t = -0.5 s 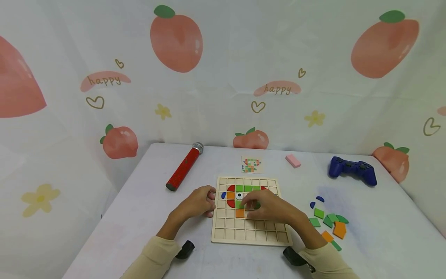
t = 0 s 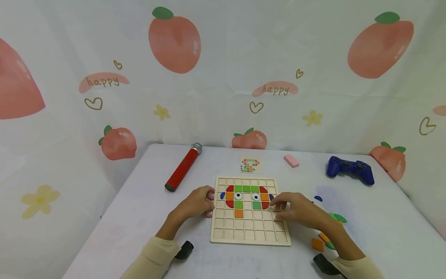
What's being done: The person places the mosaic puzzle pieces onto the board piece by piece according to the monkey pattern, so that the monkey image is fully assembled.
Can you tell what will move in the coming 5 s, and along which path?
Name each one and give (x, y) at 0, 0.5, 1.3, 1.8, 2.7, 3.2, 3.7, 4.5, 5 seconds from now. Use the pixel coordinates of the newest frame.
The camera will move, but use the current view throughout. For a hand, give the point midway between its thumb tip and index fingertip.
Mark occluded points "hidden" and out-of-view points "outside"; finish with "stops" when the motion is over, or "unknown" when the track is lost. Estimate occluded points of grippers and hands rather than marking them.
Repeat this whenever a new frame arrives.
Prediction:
orange square tile: hidden hidden (338, 230) (339, 231) (336, 232) (335, 230) (315, 221) (268, 214) (252, 213)
right hand: (271, 214) (304, 221) (335, 227) (339, 232) (335, 235) (333, 233) (314, 225) (265, 217) (250, 216)

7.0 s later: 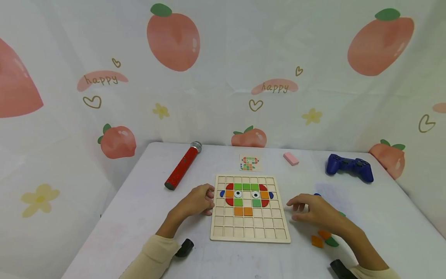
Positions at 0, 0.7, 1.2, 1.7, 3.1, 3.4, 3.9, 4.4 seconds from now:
orange square tile: (340, 223) (340, 223) (340, 223) (339, 222) (274, 215) (262, 217) (251, 219) (251, 220)
right hand: (288, 215) (329, 219) (337, 224) (337, 224) (270, 218) (258, 221) (247, 223) (247, 224)

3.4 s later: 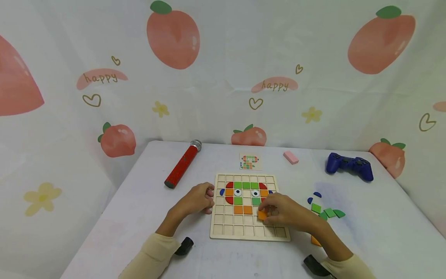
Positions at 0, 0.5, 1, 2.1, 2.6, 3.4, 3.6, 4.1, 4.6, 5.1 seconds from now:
orange square tile: (262, 215) (251, 218) stops
right hand: (258, 219) (247, 222) (247, 222) (246, 222) (260, 221) (308, 225) (313, 225) (317, 226) (320, 226) (323, 226)

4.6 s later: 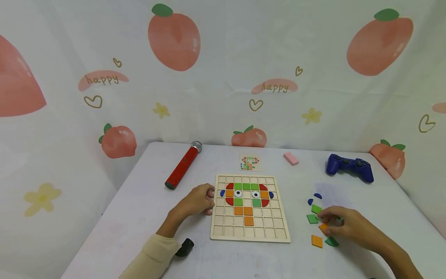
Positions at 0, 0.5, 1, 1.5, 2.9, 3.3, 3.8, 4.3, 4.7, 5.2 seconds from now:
orange square tile: (324, 229) (325, 227) (317, 222) (288, 217) (250, 228) (249, 230) stops
right hand: (320, 227) (324, 227) (314, 225) (285, 220) (246, 232) (246, 234) (245, 235) (265, 216) (294, 204) (320, 207)

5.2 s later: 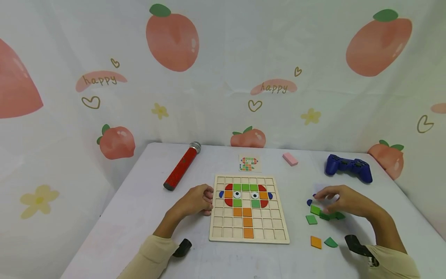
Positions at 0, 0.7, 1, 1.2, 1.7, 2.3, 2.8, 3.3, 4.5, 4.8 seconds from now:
green square tile: (330, 215) (330, 213) (328, 210) (328, 210) (326, 206) (301, 201) (278, 199) (261, 208) (239, 230) (238, 231)
right hand: (319, 207) (328, 213) (327, 211) (328, 211) (325, 207) (300, 203) (277, 201) (259, 211) (235, 235) (234, 236)

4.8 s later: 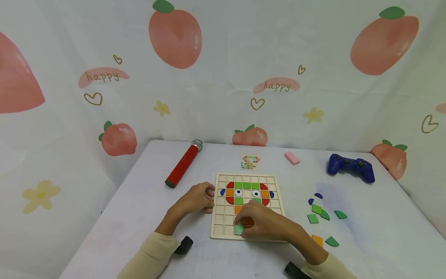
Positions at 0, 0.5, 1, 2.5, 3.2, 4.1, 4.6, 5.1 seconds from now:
green square tile: (313, 219) (313, 219) hidden (314, 218) (307, 216) (267, 212) (248, 214) (240, 217)
right hand: (235, 234) (238, 232) (264, 218) (313, 222) (305, 221) (264, 216) (245, 218) (236, 221)

